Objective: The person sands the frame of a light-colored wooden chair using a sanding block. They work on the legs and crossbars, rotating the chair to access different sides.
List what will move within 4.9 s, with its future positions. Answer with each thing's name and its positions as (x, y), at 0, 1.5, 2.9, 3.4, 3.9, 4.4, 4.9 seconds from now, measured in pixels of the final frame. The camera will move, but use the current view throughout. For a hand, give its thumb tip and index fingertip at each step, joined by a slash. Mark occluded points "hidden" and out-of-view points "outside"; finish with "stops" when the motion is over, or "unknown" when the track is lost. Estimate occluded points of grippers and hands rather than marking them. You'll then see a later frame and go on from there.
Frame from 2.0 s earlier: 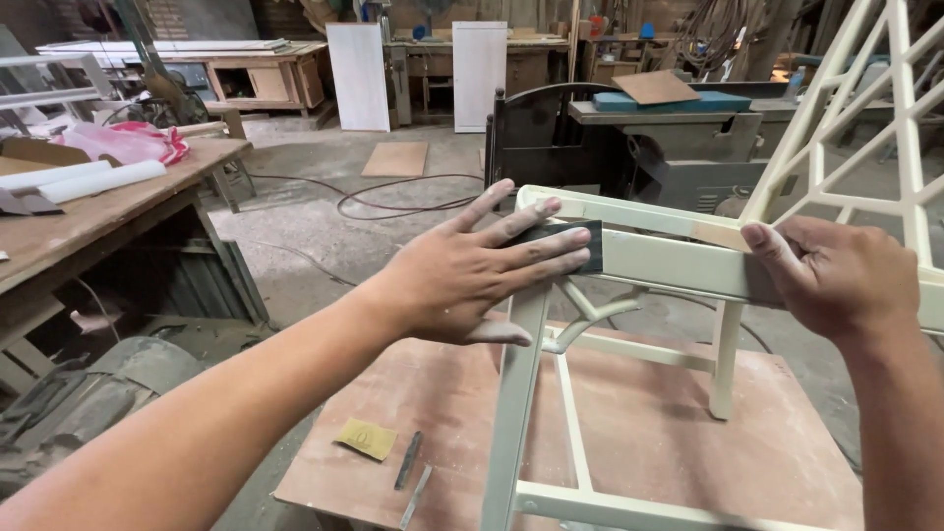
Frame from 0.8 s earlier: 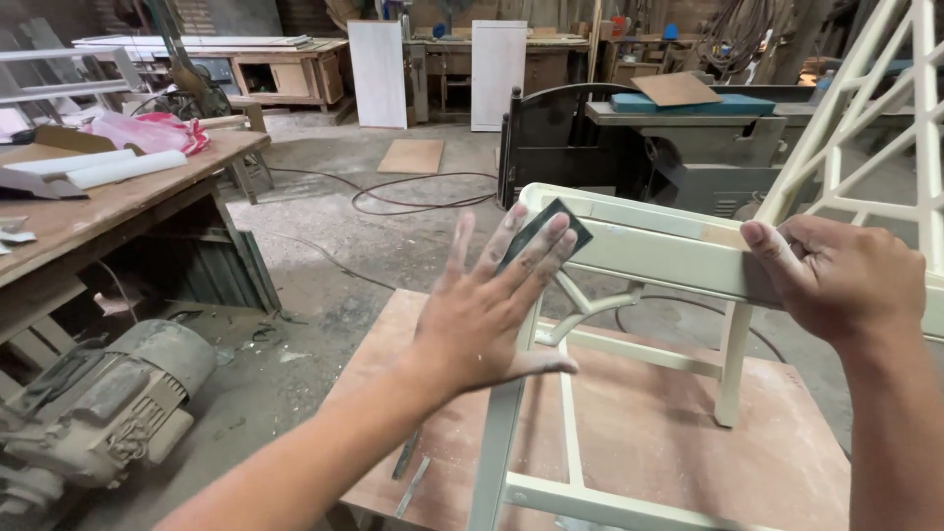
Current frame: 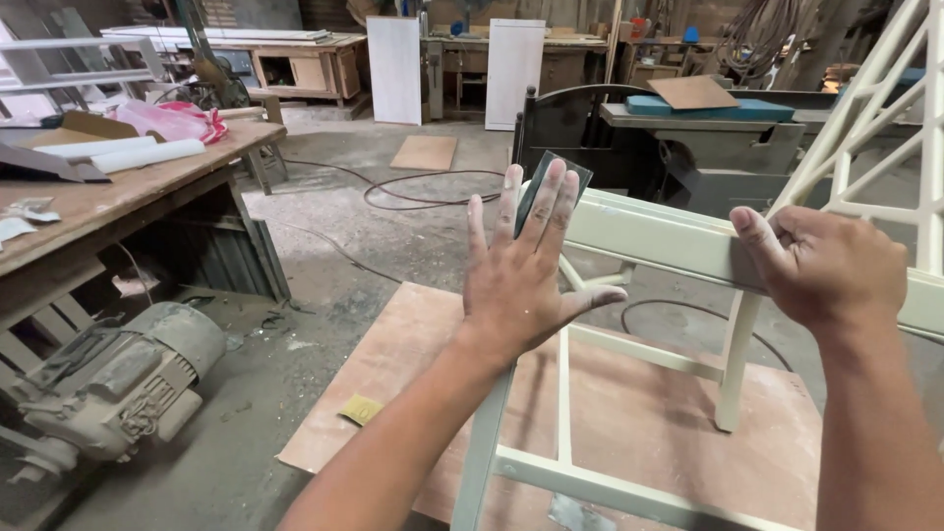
cream wooden lattice-back chair: (720, 255) (699, 246) (710, 242) (575, 247) (575, 247) (595, 247) (705, 279)
dark sandpaper sanding block: (550, 195) (519, 211) (547, 175) (440, 346) (497, 337) (699, 322) (602, 245)
left hand: (625, 308)/(568, 186) (543, 269)/(553, 207) (603, 277)/(567, 166) (435, 367)/(434, 324) (477, 348)/(495, 320) (507, 339)/(503, 305) (518, 352)/(519, 360)
right hand: (743, 213)/(778, 261) (741, 199)/(774, 242) (741, 192)/(776, 244) unknown

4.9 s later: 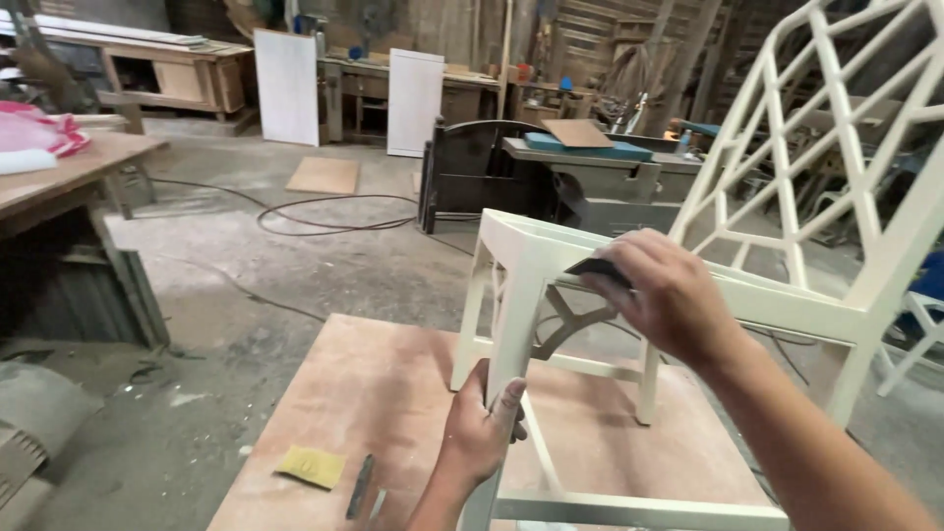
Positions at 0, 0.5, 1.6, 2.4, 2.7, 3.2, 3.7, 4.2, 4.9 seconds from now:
cream wooden lattice-back chair: (723, 298) (712, 281) (688, 268) (654, 252) (695, 268) (695, 267) (685, 264) (700, 264) (684, 266)
dark sandpaper sanding block: (599, 271) (585, 273) (559, 257) (596, 273) (579, 269) (572, 265) (552, 258) (579, 260) (738, 298)
left hand: (520, 376)/(512, 384) (516, 359)/(510, 360) (517, 346)/(511, 358) (517, 350)/(511, 351) (516, 352)/(510, 352) (516, 349)/(510, 352) (516, 343)/(511, 351) (516, 345)/(510, 344) (504, 352)/(501, 360)
right hand: (588, 282)/(602, 267) (580, 279)/(591, 269) (568, 259)/(568, 259) (599, 279)/(600, 269) (581, 273)/(586, 268) (576, 266)/(579, 265) (564, 257)/(569, 261) (578, 263)/(579, 263) (725, 301)/(726, 298)

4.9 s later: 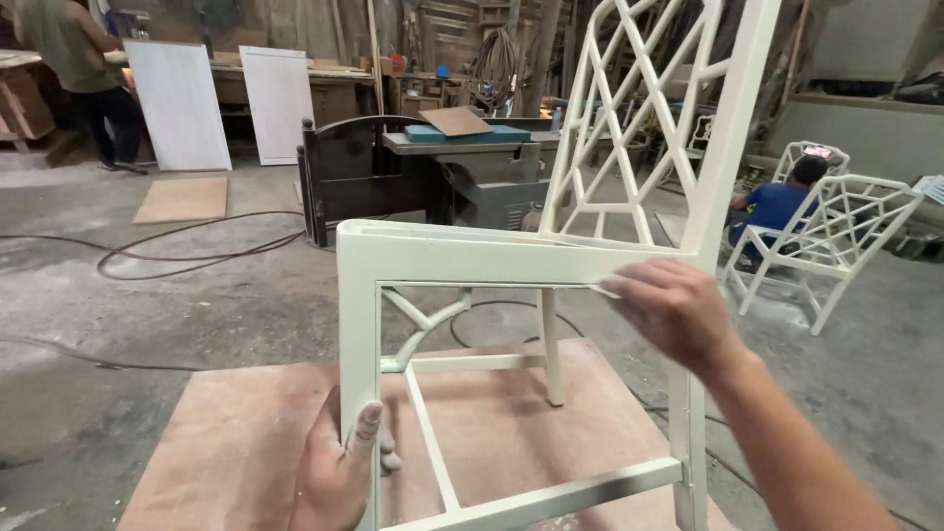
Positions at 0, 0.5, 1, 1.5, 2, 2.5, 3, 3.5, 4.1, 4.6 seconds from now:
cream wooden lattice-back chair: (553, 265) (550, 267) (530, 258) (542, 267) (539, 261) (606, 262) (595, 257) (495, 240) (488, 228) (493, 233)
dark sandpaper sanding block: (609, 291) (642, 292) (529, 282) (784, 254) (755, 273) (510, 203) (510, 218) (326, 385) outside outside
left hand: (374, 404)/(379, 410) (374, 403)/(377, 409) (374, 397)/(378, 407) (366, 401)/(368, 389) (361, 394)/(365, 397) (374, 373)/(356, 343) (525, 198)/(505, 184) (349, 378)/(316, 408) outside (385, 522)/(378, 526)
right hand: (598, 295)/(598, 292) (638, 302)/(639, 287) (522, 287)/(535, 280) (777, 241)/(771, 200) (755, 255)/(757, 257) (521, 178)/(523, 203) (523, 193)/(512, 216) (481, 208)/(528, 237) (478, 192)/(533, 223) (480, 198)/(543, 229)

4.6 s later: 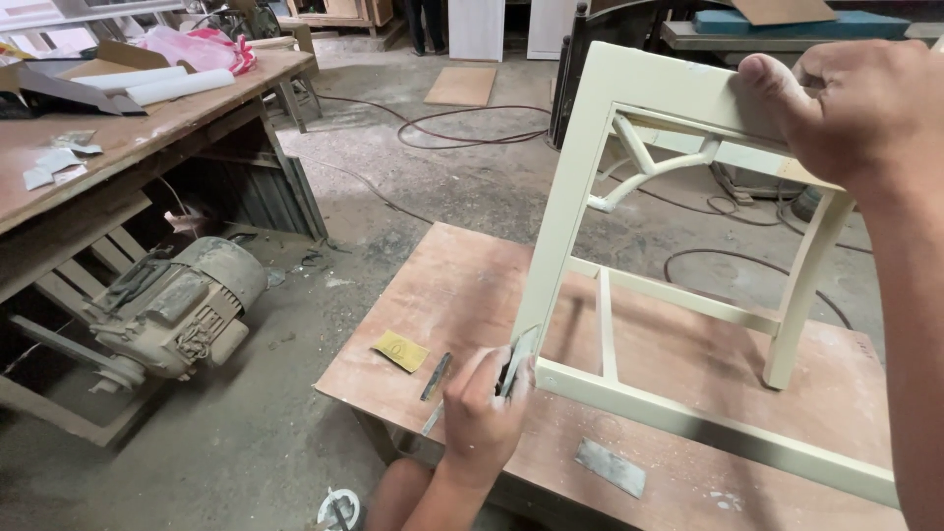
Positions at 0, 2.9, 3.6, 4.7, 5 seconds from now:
cream wooden lattice-back chair: (752, 114) (763, 70) (760, 71) (765, 103) (765, 102)
dark sandpaper sanding block: (518, 361) (504, 365) (556, 313) (565, 236) (574, 214)
left hand: (524, 356)/(518, 356) (502, 375)/(492, 386) (547, 328)/(550, 330) (567, 240)/(560, 267) (573, 219)/(565, 238)
right hand: (751, 60)/(840, 119) (785, 8)/(815, 80) (773, 27)/(832, 90) (764, 48)/(838, 103) (762, 50)/(841, 111)

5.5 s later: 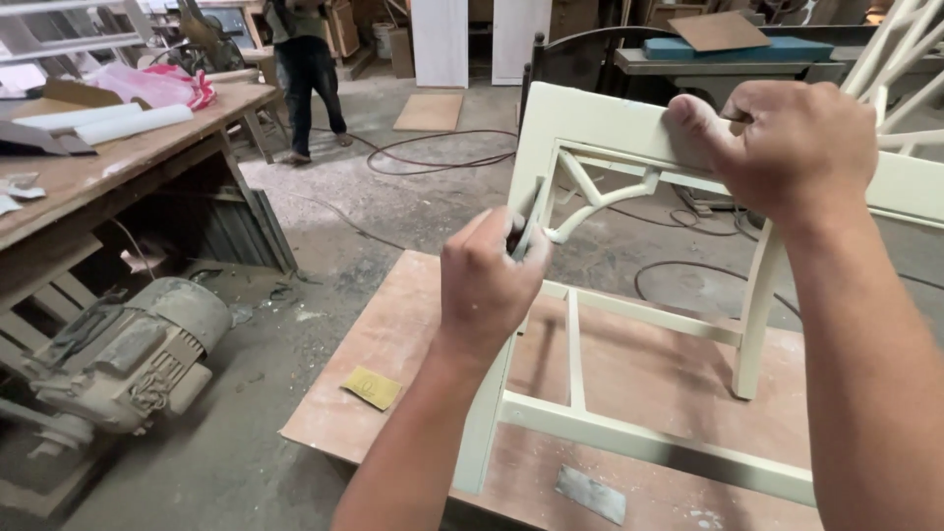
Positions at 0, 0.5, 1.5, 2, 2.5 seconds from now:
cream wooden lattice-back chair: (701, 153) (700, 153) hidden hidden (701, 112)
dark sandpaper sanding block: (529, 218) (540, 177) (420, 488) (477, 372) (506, 298)
left hand: (522, 228)/(509, 256) (532, 190)/(528, 201) (423, 489)/(419, 491) (503, 370)/(467, 384) (533, 294)/(477, 319)

